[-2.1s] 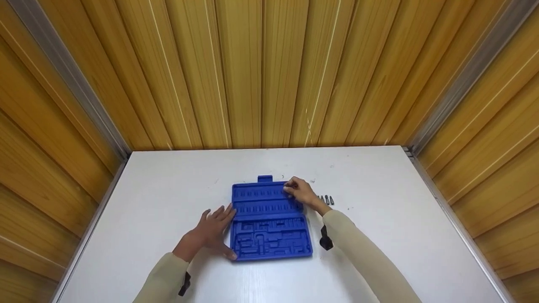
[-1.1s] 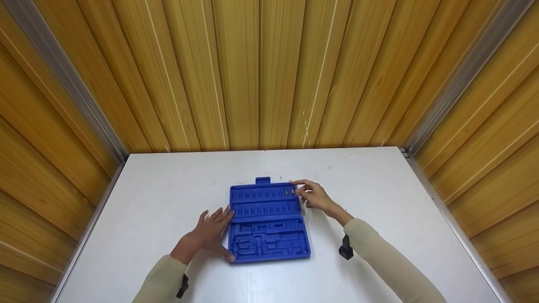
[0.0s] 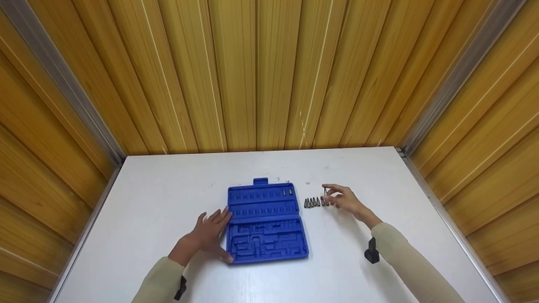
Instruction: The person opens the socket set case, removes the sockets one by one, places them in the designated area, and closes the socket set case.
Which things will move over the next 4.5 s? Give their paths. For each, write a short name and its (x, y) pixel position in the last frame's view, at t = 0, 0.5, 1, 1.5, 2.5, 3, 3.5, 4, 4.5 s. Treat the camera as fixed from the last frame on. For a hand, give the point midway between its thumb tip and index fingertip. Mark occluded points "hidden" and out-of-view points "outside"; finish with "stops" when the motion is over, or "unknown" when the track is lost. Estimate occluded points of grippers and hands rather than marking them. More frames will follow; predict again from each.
small metal bit socket: (325, 192) (334, 199) stops
right hand: (328, 195) (338, 202) (335, 202) (336, 203) (302, 194) (290, 192) stops

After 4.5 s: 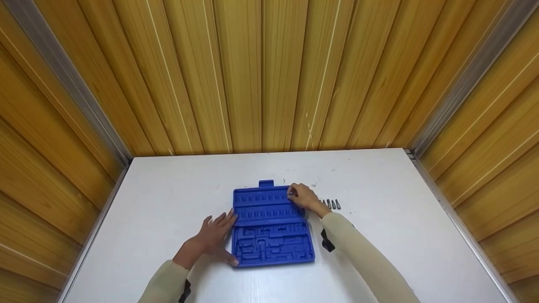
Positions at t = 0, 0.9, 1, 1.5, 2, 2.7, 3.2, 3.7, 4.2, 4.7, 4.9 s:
small metal bit socket: (291, 194) (292, 195) (292, 195) (292, 194) (299, 192) (309, 193) (324, 191) (341, 196) (345, 201) stops
right hand: (294, 198) (295, 200) (294, 200) (296, 191) (304, 193) (312, 197) (327, 194) (343, 199) (349, 204) stops

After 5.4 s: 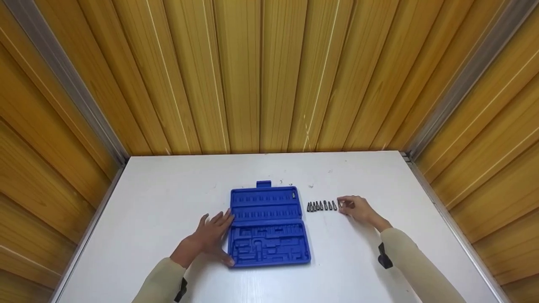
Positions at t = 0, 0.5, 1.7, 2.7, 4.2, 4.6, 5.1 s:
right hand: (344, 207) (337, 201) (299, 197) stops

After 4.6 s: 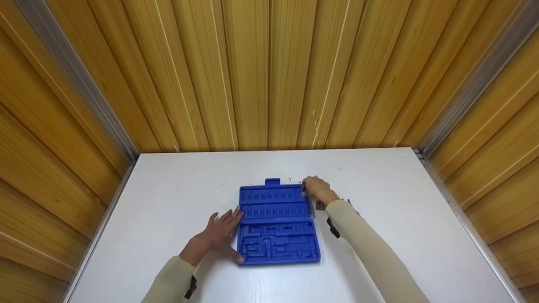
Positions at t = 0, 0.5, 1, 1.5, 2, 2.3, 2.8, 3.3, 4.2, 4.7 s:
small metal bit socket: (304, 189) (305, 187) (307, 184) (310, 183) (319, 184) (325, 186) (337, 189) (351, 198) (356, 203) (357, 205)
right hand: (307, 194) (306, 195) (308, 191) (311, 186) (321, 187) (327, 189) (340, 193) (353, 200) (359, 206) (361, 200)

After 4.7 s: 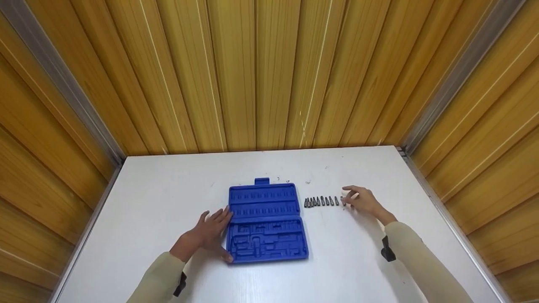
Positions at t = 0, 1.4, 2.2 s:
left hand: (235, 238) (235, 208) (231, 190)
right hand: (347, 197) (302, 199) (297, 184)

